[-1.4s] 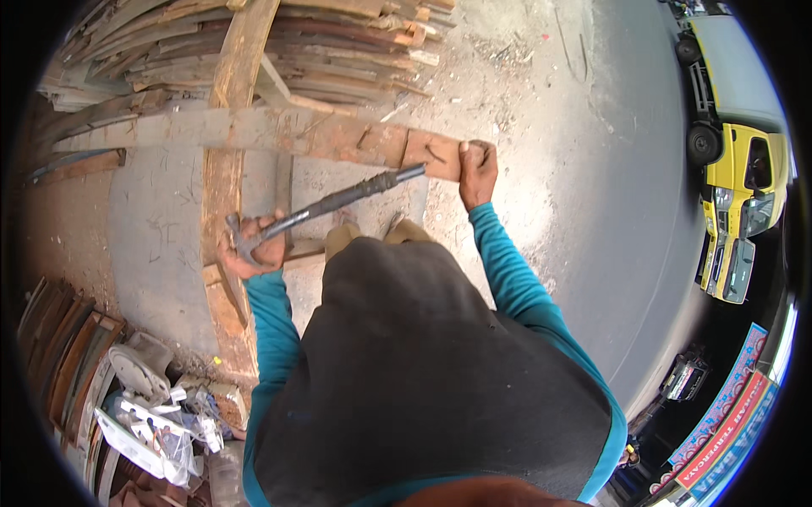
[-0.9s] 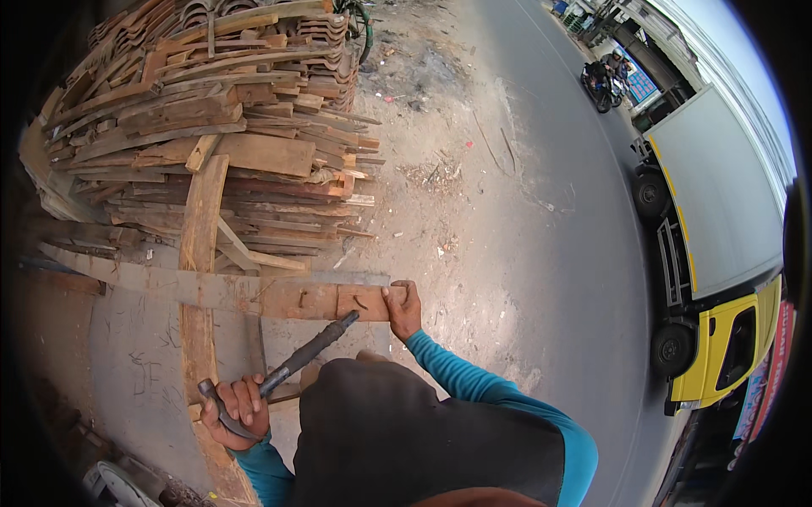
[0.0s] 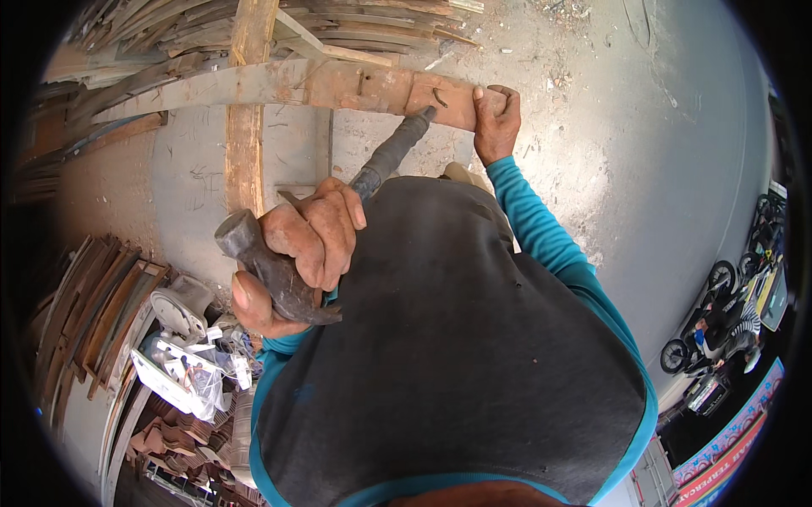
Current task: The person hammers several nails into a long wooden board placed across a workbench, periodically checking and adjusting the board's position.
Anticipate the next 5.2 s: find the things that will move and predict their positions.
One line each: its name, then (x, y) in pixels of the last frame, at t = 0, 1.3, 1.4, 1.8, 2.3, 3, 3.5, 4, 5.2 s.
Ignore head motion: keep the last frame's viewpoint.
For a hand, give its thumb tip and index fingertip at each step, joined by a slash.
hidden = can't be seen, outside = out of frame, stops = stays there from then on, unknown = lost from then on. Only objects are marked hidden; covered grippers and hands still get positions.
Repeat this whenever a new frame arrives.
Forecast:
claw hammer with pipe handle: (345, 203) (424, 264) (447, 250) (560, 310) (592, 328) (573, 419) (536, 252) (578, 329) (575, 459)
long wooden board with nails: (282, 81) (271, 87) (271, 87) (271, 87) (266, 91) (258, 94) stops
left hand: (221, 292)/(303, 281) (376, 257)/(433, 288) (409, 235)/(460, 257) (310, 104)/(320, 106) (296, 73)/(312, 67) (297, 77)/(310, 72) (298, 81)/(311, 74) (301, 77)/(314, 69) (296, 74)/(312, 67)
right hand: (477, 92)/(490, 91) (436, 261)/(440, 223) (436, 251)/(445, 224) (505, 326)/(538, 260) (540, 346)/(545, 286) (547, 406)/(573, 348) (477, 261)/(491, 251) (507, 305)/(522, 290) (568, 447)/(582, 399)

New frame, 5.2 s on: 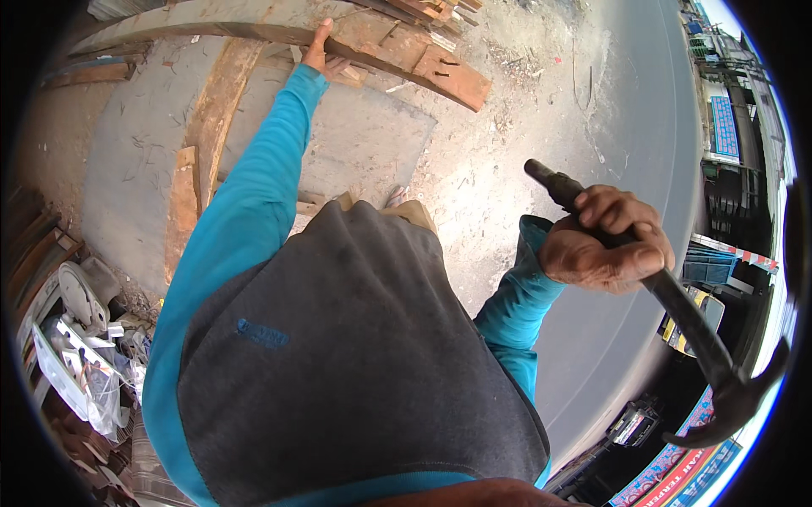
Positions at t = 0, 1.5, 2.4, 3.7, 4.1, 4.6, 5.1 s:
claw hammer with pipe handle: (660, 281) (477, 151) (600, 272) (447, 155) (457, 148) (489, 136) (542, 109)
left hand: (327, 22)/(326, 34) (331, 14)/(322, 29) (319, 24)/(313, 43) (317, 24)/(307, 38) (316, 27)/(313, 39) (314, 27)/(312, 41) (305, 33)/(302, 43)
right hand: (654, 256)/(636, 222) (462, 158)/(461, 172) (594, 235)/(589, 213) (432, 161)/(432, 175) (443, 155)/(442, 164) (498, 136)/(481, 114) (526, 100)/(529, 88)

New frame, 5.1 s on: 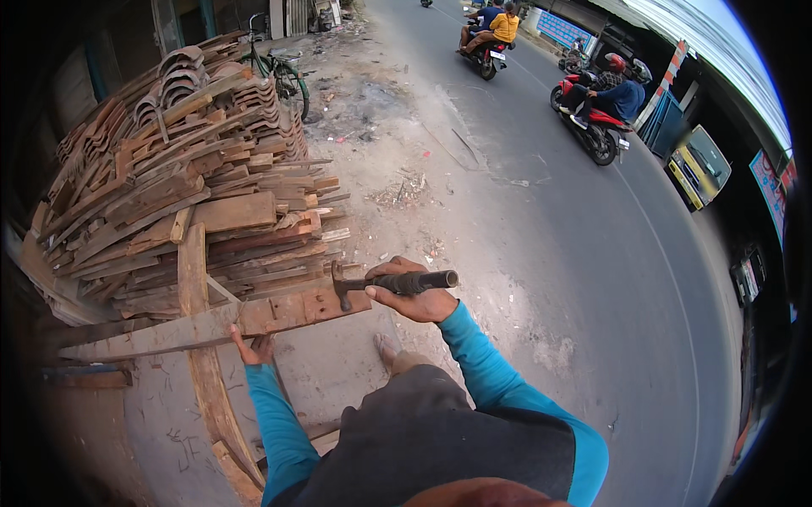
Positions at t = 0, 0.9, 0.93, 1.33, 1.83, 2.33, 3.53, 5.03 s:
claw hammer with pipe handle: (387, 284) (323, 271) (323, 269) (329, 273) (316, 299) (354, 300) (314, 276) (351, 375)
left hand: (230, 330)/(236, 330) (325, 316)/(306, 298) (327, 315)/(308, 296) (327, 309)/(319, 296) (319, 307)/(319, 299) (324, 311)/(314, 302) (322, 305)/(319, 301) (356, 342)/(352, 329)
right hand: (369, 294)/(368, 278) (295, 273)/(311, 267) (295, 272)/(311, 266) (314, 251)/(329, 253) (293, 311)/(311, 302) (325, 308)/(341, 305) (297, 291)/(307, 274) (321, 391)/(342, 378)

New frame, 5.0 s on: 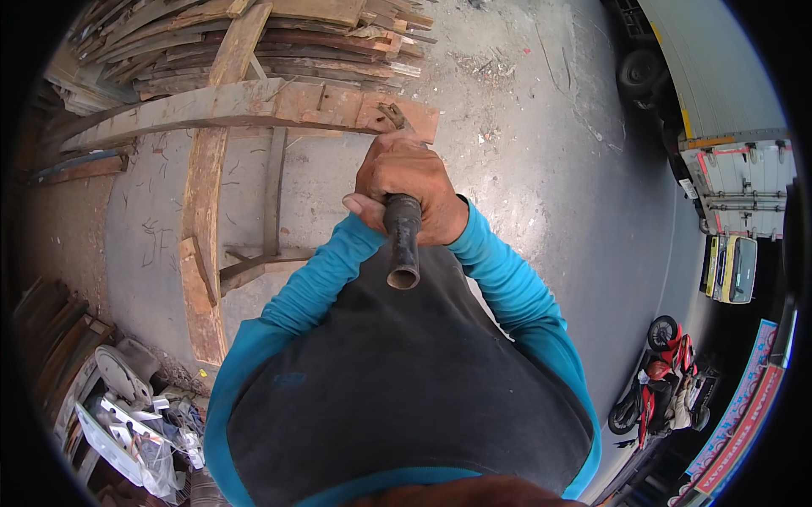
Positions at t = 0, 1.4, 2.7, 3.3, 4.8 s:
claw hammer with pipe handle: (401, 203) (475, 167) (445, 154) (417, 160) (372, 173)
left hand: (407, 172)/(405, 156) (448, 150)/(464, 147) (408, 116)/(441, 125) (393, 116)/(437, 117) (379, 114)/(382, 91)
right hand: (352, 209)/(386, 203) (561, 187)/(548, 192) (446, 200)/(468, 161) (390, 214)/(408, 174) (369, 252)/(375, 223)

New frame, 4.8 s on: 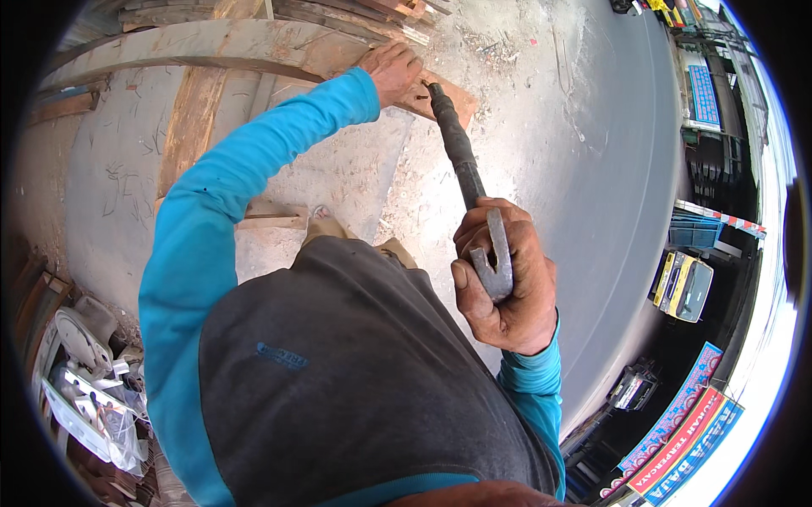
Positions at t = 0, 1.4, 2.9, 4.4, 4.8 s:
claw hammer with pipe handle: (469, 184) (379, 202) (554, 108) (473, 138) (496, 86)
left hand: (412, 86)/(420, 62) (430, 89)/(445, 68) (406, 90)/(440, 51) (373, 73)/(346, 73) (384, 90)/(381, 81)
right hand: (450, 264)/(469, 240) (313, 262)/(349, 251) (655, 154)/(617, 98) (498, 137)/(477, 151) (544, 87)/(526, 115)

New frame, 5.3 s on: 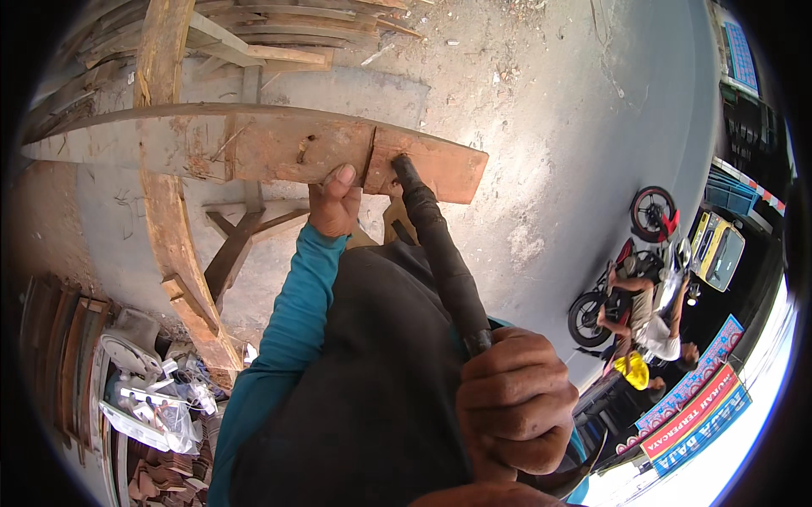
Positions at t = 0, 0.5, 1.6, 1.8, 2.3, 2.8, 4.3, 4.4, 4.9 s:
claw hammer with pipe handle: (467, 317) (452, 353) (514, 214) (517, 117) (644, 381) (523, 173) (453, 232) (450, 229) (656, 384)
long wooden board with nails: (222, 142) (221, 132) (225, 121) (225, 121) (207, 120) (201, 114) (197, 117) (191, 120) (191, 135)
left hand: (348, 175)/(335, 137) (355, 161)/(346, 132) (363, 158)/(350, 120) (359, 152)/(354, 117) (349, 137)/(340, 106) (343, 128)/(334, 101) (259, 121)/(274, 96) (256, 123)/(273, 97) (264, 131)/(274, 105)
right hand: (469, 454)/(495, 434) (426, 476)/(454, 437) unknown

